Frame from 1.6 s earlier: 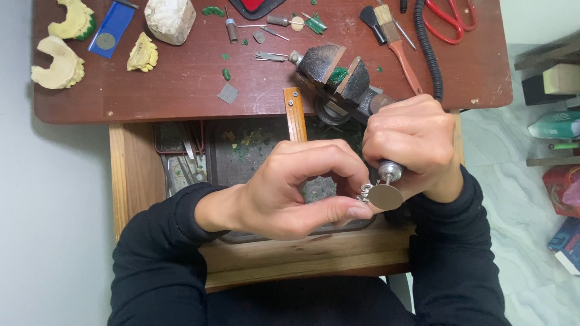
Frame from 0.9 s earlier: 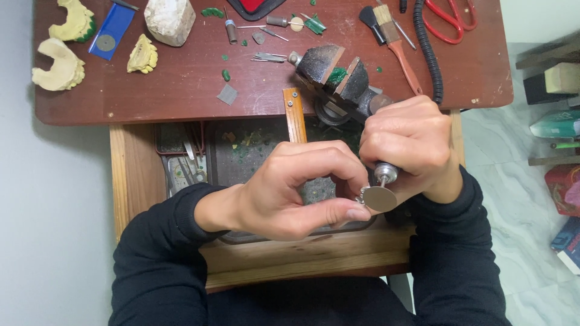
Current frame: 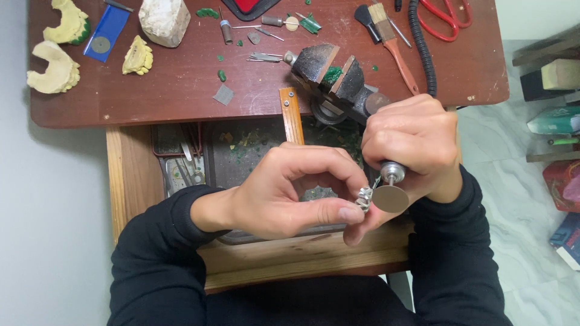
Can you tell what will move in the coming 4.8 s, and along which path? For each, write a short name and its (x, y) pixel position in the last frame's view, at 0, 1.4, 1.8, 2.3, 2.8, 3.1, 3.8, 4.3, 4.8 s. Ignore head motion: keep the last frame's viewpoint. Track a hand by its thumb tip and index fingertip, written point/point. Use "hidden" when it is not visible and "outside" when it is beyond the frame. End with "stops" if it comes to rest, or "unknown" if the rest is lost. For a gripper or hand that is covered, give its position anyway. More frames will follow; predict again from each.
small silver dental grill: (364, 198) (363, 203) (365, 205) (364, 209) (365, 211) (367, 210) (366, 214) (368, 214) (367, 218)
left hand: (357, 212)/(359, 201) (357, 211)/(358, 200) (355, 213)/(362, 199) (355, 212)/(363, 201) (357, 214)/(365, 204) (355, 212)/(369, 211) (358, 217)/(368, 214) (356, 215)/(365, 213) (359, 220)/(368, 218)
right hand: (356, 223)/(386, 164) (354, 214)/(382, 163) (351, 220)/(382, 161) (352, 214)/(383, 161) (355, 206)/(382, 163) (362, 208)/(388, 162) (363, 190)/(381, 164) (372, 193)/(382, 165) (368, 202)/(379, 167)

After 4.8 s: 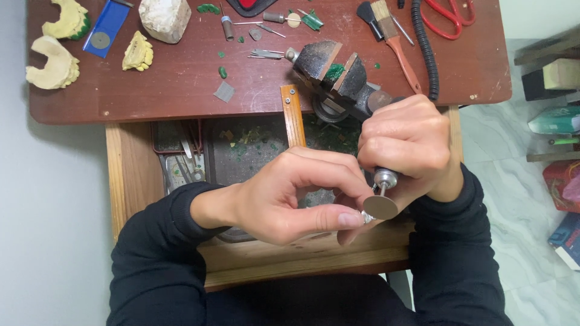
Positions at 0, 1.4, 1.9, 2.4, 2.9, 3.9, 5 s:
rotary handpiece with sanding disc: (385, 177) (392, 167) (385, 168) (383, 169) (384, 168) (381, 170) (380, 172)
small silver dental grill: (368, 217) (366, 192) (360, 193) stops
left hand: (360, 219)/(369, 217) (367, 201)/(364, 186) stops
right hand: (369, 201)/(380, 166) (342, 222)/(386, 162) (362, 197)/(378, 162) (364, 185)/(377, 161) stops

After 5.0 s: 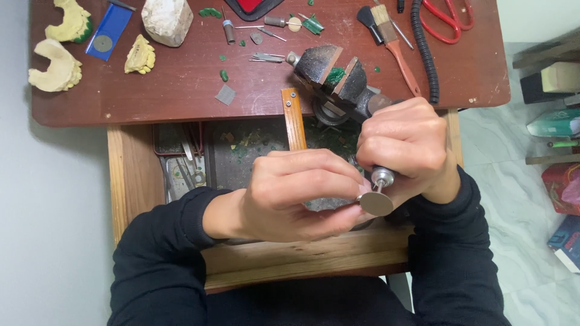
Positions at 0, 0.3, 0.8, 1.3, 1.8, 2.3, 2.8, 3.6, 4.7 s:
rotary handpiece with sanding disc: (382, 176) (385, 174) (383, 176) (381, 175) (388, 178) (385, 177) (384, 176) (387, 140) (372, 163)
small silver dental grill: (360, 199) (362, 204) (359, 203) (361, 202) (363, 201) (362, 201) (362, 203) (346, 150) (348, 167)
left hand: (368, 205)/(362, 192) (367, 206)/(361, 193) (367, 208)/(362, 195) (368, 207)/(362, 194) (366, 209)/(368, 190) (368, 211)/(368, 190) (368, 209)/(367, 188) (348, 160)/(346, 140) (347, 168)/(349, 154)
right hand: (362, 188)/(377, 165) (366, 189)/(379, 166) (366, 197)/(377, 166) (362, 191)/(376, 166) (365, 193)/(377, 166) (368, 195)/(379, 166) (367, 196)/(377, 165) (377, 141)/(373, 125) (324, 198)/(357, 154)

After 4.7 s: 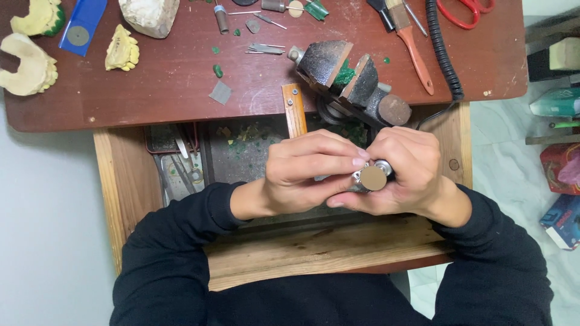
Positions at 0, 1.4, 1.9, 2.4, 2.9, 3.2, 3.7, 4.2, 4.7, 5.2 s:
rotary handpiece with sanding disc: (382, 168) (382, 170) (383, 171) (385, 172) (385, 172) (402, 173) (403, 171) (404, 179) (401, 181) (392, 180)
small silver dental grill: (358, 177) (358, 179) (359, 180) (362, 175) (362, 175) (362, 179) (374, 192) (377, 202) (377, 202) (375, 208)
left hand: (356, 177)/(359, 163) (359, 181)/(361, 168) (360, 183)/(363, 169) (362, 181)/(362, 167) (361, 182)/(362, 167) (366, 188)/(365, 170) (365, 202)/(363, 175) (370, 214)/(366, 195) (372, 217)/(367, 205) (372, 217)/(368, 204)
right hand: (330, 205)/(366, 157) (330, 214)/(369, 162) (332, 215)/(371, 163) (333, 216)/(373, 165) (332, 216)/(372, 165) (345, 224)/(393, 170) (345, 221)/(391, 168) (359, 203)/(395, 176) (368, 203)/(390, 176) (365, 198)/(386, 177)

